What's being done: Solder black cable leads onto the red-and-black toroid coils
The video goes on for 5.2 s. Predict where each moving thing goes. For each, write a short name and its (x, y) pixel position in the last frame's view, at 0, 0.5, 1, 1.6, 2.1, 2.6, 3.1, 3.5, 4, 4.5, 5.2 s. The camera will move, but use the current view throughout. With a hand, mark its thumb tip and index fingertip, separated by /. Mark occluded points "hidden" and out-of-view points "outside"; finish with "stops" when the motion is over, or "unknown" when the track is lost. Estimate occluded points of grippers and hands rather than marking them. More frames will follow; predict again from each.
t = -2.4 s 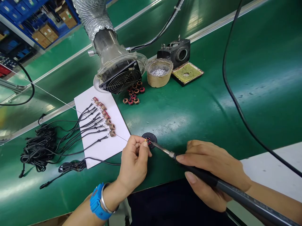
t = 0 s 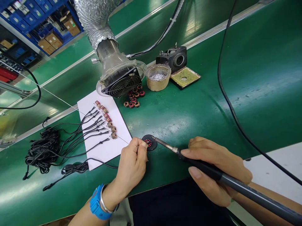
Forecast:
soldering iron: (217, 175) (218, 126) (174, 139) (165, 138) (154, 131) (159, 130) (160, 131) (158, 133) (156, 138) (156, 137) (153, 148)
red-and-black toroid coil: (148, 143) (147, 143) (147, 144) (153, 146) (144, 142) (146, 139) (150, 136) (152, 136) (149, 139) stops
bundled black cable: (82, 167) (76, 171) (78, 170) (76, 172) (64, 179) (64, 178) (64, 176) (66, 174) (66, 173) (67, 172) (67, 170)
thin silver solder wire: (122, 139) (118, 140) (115, 139) (115, 139) (115, 139) (115, 139) (115, 139) (115, 139) (115, 139) (115, 139) hidden
left hand: (144, 142)/(146, 152) (145, 145)/(144, 148) (149, 151)/(145, 140) (149, 157)/(146, 141) (132, 153)/(129, 152) (130, 150)/(135, 147) (131, 146)/(135, 145) (135, 146)/(139, 145) (134, 148)/(141, 148) (136, 147)/(139, 146) (133, 149)/(141, 147)
right hand: (194, 165)/(181, 154) (186, 118)/(180, 104) (158, 135)/(152, 131) (153, 145)/(149, 139) (143, 146)/(135, 133) (147, 142)/(140, 132) (149, 141)/(140, 131) (147, 141)/(137, 133) (146, 140)/(137, 137) (146, 139)/(137, 137) (146, 143)/(136, 147)

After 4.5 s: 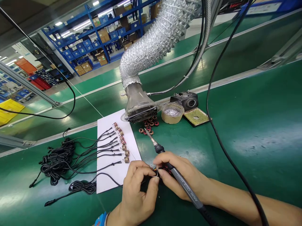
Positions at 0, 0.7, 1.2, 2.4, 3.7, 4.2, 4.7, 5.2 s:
soldering iron: (174, 171) (171, 182) (171, 174) (217, 224) (188, 204) (174, 202) (185, 187) (179, 186)
red-and-black toroid coil: (166, 169) (164, 170) (163, 171) (163, 177) (162, 176) (162, 177) (162, 179) (162, 180)
thin silver solder wire: (134, 156) hidden hidden (133, 159) (132, 163) (133, 164) stops
left hand: (152, 176)/(156, 176) (149, 178)/(159, 178) (149, 170)/(151, 175) (151, 175)/(152, 181) (154, 176)/(154, 182) (156, 180)/(155, 185) (155, 177)/(155, 185) (160, 186)/(161, 178)
right hand: (163, 170)/(156, 166) (163, 175)/(154, 176) (164, 175)/(154, 171) (201, 215)/(186, 201) (174, 185)/(164, 185) (162, 186)/(153, 185) (174, 181)/(163, 175) (170, 181)/(161, 176)

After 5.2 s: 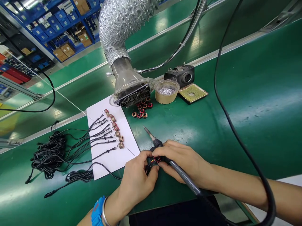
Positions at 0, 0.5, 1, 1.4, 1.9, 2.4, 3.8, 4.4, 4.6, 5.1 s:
soldering iron: (173, 164) (175, 164) (172, 149) (174, 151) (174, 154) (173, 152) stops
red-and-black toroid coil: (156, 161) (162, 163) (155, 160) (156, 160) (158, 159) (161, 157) (163, 157) (165, 158) (164, 157) (164, 154)
bundled black cable: (85, 176) (85, 176) (80, 180) (81, 178) stops
left hand: (155, 166)/(155, 158) (151, 166)/(154, 159) (150, 162)/(153, 164) (148, 163)/(153, 164) (148, 164)/(152, 164) (147, 159)/(151, 164) (151, 164)/(154, 168) (151, 162)/(153, 166) (152, 161)/(154, 166) (150, 162)/(154, 164)
right hand: (164, 160)/(155, 158) (166, 166)/(159, 161) (158, 159)/(150, 151) (157, 157)/(151, 151) (158, 158)/(151, 154) (163, 164)/(149, 151) (158, 164)/(151, 153) (163, 164)/(150, 150) (162, 165)/(149, 153) (159, 162)/(149, 151)

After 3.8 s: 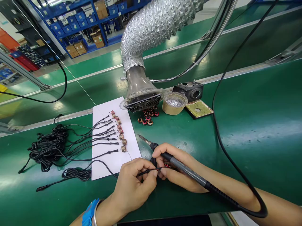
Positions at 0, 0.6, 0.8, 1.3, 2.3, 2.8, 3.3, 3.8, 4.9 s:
left hand: (154, 171)/(156, 176) (154, 170)/(155, 174) (155, 168)/(156, 174) (153, 169)/(157, 171) (154, 170)/(157, 174) (157, 169)/(157, 174) (155, 166)/(155, 170) (155, 169)/(156, 170) (153, 169)/(156, 173)
right hand: (162, 173)/(155, 160) (166, 173)/(155, 157) (165, 174)/(154, 159) (162, 170)/(153, 157) (163, 173)/(154, 160) (164, 172)/(154, 159) (161, 169)/(154, 155) (160, 167)/(154, 152) (165, 170)/(154, 155)

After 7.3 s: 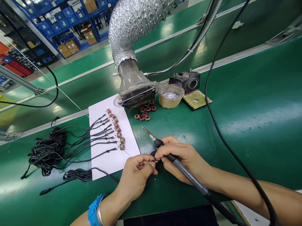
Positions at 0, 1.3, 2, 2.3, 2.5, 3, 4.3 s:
soldering iron: (178, 164) (225, 182) (227, 184) (235, 184) (205, 175) (177, 173) (169, 176)
left hand: (157, 162)/(158, 162) (156, 160)/(157, 163) (156, 159)/(156, 163) (155, 159)/(156, 163) (155, 159)/(155, 165) (158, 162)/(155, 171) (150, 165)/(149, 173)
right hand: (164, 158)/(156, 160) (207, 182)/(193, 171) (211, 183)/(194, 173) (216, 181)/(202, 166) (180, 163)/(171, 157) (164, 162)/(154, 165) (161, 163)/(150, 160)

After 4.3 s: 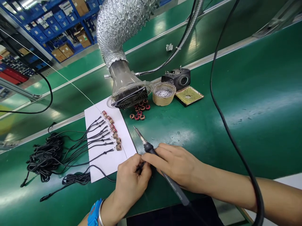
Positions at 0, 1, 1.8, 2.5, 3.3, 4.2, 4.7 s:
soldering iron: (164, 173) (169, 167) (169, 163) (169, 166) (172, 164) (170, 172) (171, 170)
left hand: (146, 163)/(145, 172) (147, 160)/(149, 161) (147, 160)/(149, 163) (147, 161)/(150, 164) (147, 161)/(150, 165) (145, 161)/(146, 170) (147, 162)/(148, 166)
right hand: (155, 161)/(145, 159) (157, 159)/(147, 156) (157, 159)/(147, 153) (155, 161)/(147, 161) (158, 158)/(147, 152) (160, 162)/(145, 156) (159, 162)/(146, 156)

